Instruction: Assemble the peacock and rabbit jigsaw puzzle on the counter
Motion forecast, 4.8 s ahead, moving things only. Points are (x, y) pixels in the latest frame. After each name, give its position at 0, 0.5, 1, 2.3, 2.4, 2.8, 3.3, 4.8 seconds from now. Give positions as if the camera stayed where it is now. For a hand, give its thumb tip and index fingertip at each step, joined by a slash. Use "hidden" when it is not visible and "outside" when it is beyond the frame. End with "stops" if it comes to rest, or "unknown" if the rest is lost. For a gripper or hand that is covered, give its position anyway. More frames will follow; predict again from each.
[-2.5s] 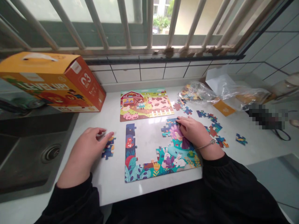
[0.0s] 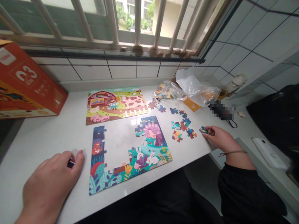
joined dark blue puzzle pieces with yellow moon: hidden (51, 184) (54, 184) (73, 149) stops
blue puzzle piece with yellow streaks: (205, 130) (205, 131) (205, 131) (134, 119) (134, 120) (136, 122) (139, 122) (137, 124)
right hand: (203, 134)/(205, 130) (204, 134)/(206, 132) (203, 132)/(204, 130) (134, 120)/(139, 122) (136, 120)/(139, 123) (144, 116)/(144, 117) (145, 117)/(145, 118) (142, 124)/(140, 120)

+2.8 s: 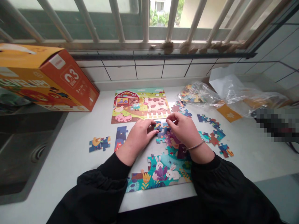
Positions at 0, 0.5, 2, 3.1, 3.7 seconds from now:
left hand: (157, 132)/(156, 127) (158, 132)/(157, 128) (157, 132)/(157, 132) (153, 131)/(155, 132) (89, 126)/(90, 127)
right hand: (167, 121)/(167, 122) (168, 121)/(167, 123) (163, 129)/(162, 124) (222, 146)/(221, 141) (223, 152)/(223, 143)

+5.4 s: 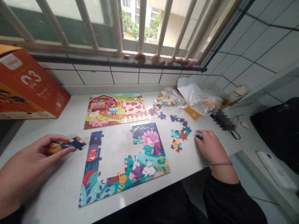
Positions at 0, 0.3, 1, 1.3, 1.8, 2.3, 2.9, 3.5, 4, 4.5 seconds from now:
joined dark blue puzzle pieces with yellow moon: (67, 146) (104, 131) (86, 135) (88, 136) (88, 136) (88, 136) (88, 135) (85, 137) (82, 139) (82, 139)
blue and purple puzzle piece with orange detail: (162, 116) (162, 116) hidden hidden hidden (159, 113) (162, 114) (144, 124) (132, 135) (129, 142)
left hand: (73, 147)/(66, 142) (108, 134)/(106, 130) (90, 134)/(86, 134) (92, 135)/(87, 136) (91, 134)/(86, 133) (91, 134)/(86, 134) (91, 133)/(88, 133) (110, 137)/(110, 137) (131, 141)/(132, 134) (129, 145)/(132, 143)
right hand: (196, 137)/(197, 131) (171, 121)/(171, 116) (167, 118)/(162, 113) (168, 116)/(165, 112) (163, 116)/(161, 111) (161, 115)/(158, 111) (161, 117)/(162, 110) (145, 124)/(151, 125) (134, 135)/(141, 135) (153, 117)/(155, 120)

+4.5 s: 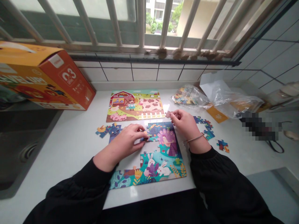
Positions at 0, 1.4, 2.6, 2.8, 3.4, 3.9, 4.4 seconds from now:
brown puzzle piece: (169, 114) (170, 115) (157, 124) (157, 123) (158, 118) (158, 119) (165, 124)
left hand: (145, 141)/(148, 139) (145, 141)/(151, 137) (144, 134)/(146, 128) (143, 133)/(145, 128) (142, 133)/(144, 129) (133, 126)/(135, 123) (119, 119)/(118, 117)
right hand: (170, 115)/(172, 118) (172, 119)/(172, 112) (162, 124)/(163, 128) (163, 124)/(164, 126) (160, 122)/(162, 120) (161, 123)/(161, 119) (170, 125)/(168, 119)

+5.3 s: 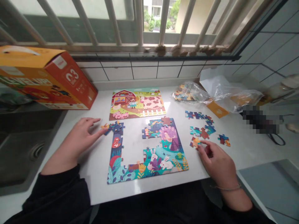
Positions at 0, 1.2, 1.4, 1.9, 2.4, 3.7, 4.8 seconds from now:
joined dark blue puzzle pieces with yellow moon: (111, 128) (117, 127) (118, 126) (115, 122) (107, 121) (103, 125) (104, 127)
teal puzzle piece: (195, 131) (195, 131) (195, 131) (195, 131) (195, 131) (190, 136) (188, 137)
left hand: (105, 129)/(101, 122) (120, 131)/(118, 124) (119, 131)/(116, 123) (115, 127)/(112, 117) (112, 124)/(104, 114) (108, 125)/(100, 119) (107, 126)/(102, 121)
right hand: (199, 148)/(201, 143) (200, 146)/(201, 144) (200, 145)/(201, 143) (205, 143)/(207, 141) (198, 143)/(200, 132) (189, 139)/(195, 128) (187, 142)/(189, 131)

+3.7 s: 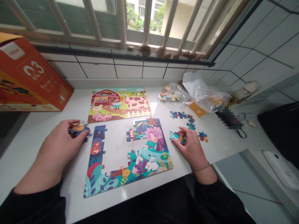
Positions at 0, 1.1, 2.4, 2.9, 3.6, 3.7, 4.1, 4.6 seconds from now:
joined dark blue puzzle pieces with yellow moon: (79, 129) (81, 131) (80, 131) (81, 132) (81, 132) (81, 131) (88, 131) (91, 131)
teal puzzle piece: (175, 136) (173, 138) (140, 140) stops
left hand: (87, 129)/(77, 123) (86, 131)/(79, 124) (87, 131)/(80, 125) (87, 131)/(81, 125) (84, 131)/(81, 125) (84, 129)/(80, 124) (86, 129)/(84, 124) (88, 129)/(85, 127)
right hand: (174, 139)/(180, 128) (172, 143)/(174, 131) (144, 149)/(140, 135) (144, 150)/(144, 141) (144, 145)/(143, 142) (147, 138)/(146, 140) (151, 133)/(151, 136) (217, 120)/(208, 122)

